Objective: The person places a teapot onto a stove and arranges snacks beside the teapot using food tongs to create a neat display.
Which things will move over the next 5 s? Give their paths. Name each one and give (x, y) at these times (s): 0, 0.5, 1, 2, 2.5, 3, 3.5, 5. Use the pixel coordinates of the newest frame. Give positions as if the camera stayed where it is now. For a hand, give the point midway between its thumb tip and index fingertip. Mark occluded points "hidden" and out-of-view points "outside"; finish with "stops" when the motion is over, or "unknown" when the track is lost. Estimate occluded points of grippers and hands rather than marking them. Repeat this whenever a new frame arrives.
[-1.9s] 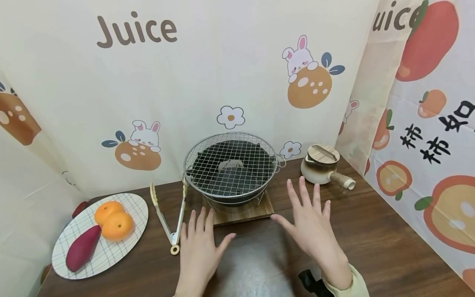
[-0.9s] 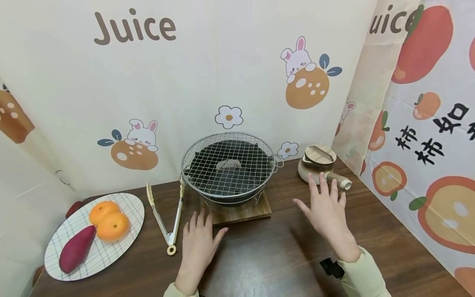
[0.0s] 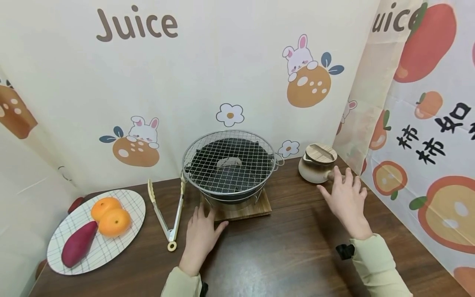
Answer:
ceramic teapot with wooden lid: (318, 164) (318, 164) (318, 164) (318, 164) (317, 164) (316, 163) (318, 152) (273, 116)
right hand: (330, 177) (336, 174) (336, 173) (337, 176) (335, 185) (334, 181) (338, 171) (298, 134)

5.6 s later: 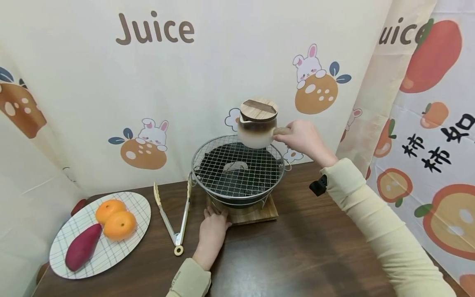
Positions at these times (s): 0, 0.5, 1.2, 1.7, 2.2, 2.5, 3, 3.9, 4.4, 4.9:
ceramic teapot with wooden lid: (257, 125) (245, 129) (243, 131) stops
right hand: (281, 139) (271, 141) (268, 140) (270, 140) (269, 141) (267, 137) (268, 136) (271, 126) (288, 143) (294, 165)

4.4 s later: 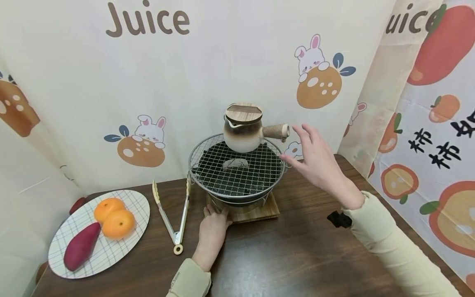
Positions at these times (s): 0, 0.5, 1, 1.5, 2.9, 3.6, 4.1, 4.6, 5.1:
left hand: (228, 217) (228, 217) (228, 217) (229, 217) (228, 217) (221, 220) (196, 214) (176, 210) (172, 219)
right hand: (289, 140) (296, 163) (294, 178) (287, 187) (267, 202) stops

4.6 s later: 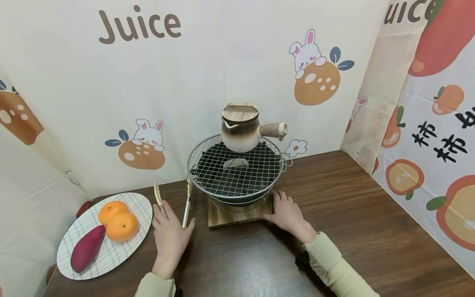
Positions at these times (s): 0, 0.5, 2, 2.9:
metal food tongs with cream tips: (175, 212) (175, 215) (160, 224) (120, 237)
left hand: (176, 212) (173, 220) (152, 233) (106, 253)

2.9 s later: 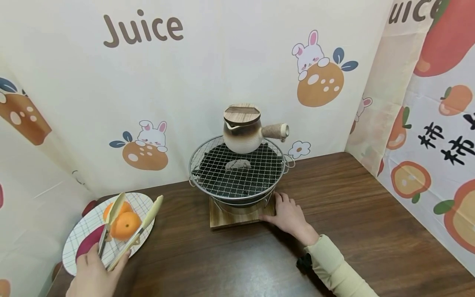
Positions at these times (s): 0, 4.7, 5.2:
metal food tongs with cream tips: (120, 236) (82, 246) (107, 217)
purple sweet potato: (88, 243) (96, 213) (126, 187)
left hand: (108, 252) (68, 267) (94, 235)

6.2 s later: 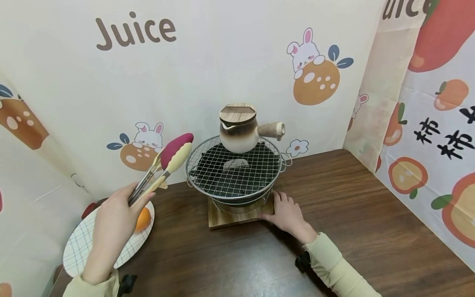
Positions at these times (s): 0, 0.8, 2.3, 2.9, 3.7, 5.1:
metal food tongs with cream tips: (152, 177) (173, 170) (176, 173) (172, 176) (140, 178) (118, 219)
purple sweet potato: (174, 150) (198, 147) (204, 154) stops
left hand: (146, 192) (168, 177) (168, 180) (166, 180) (131, 191) (106, 232)

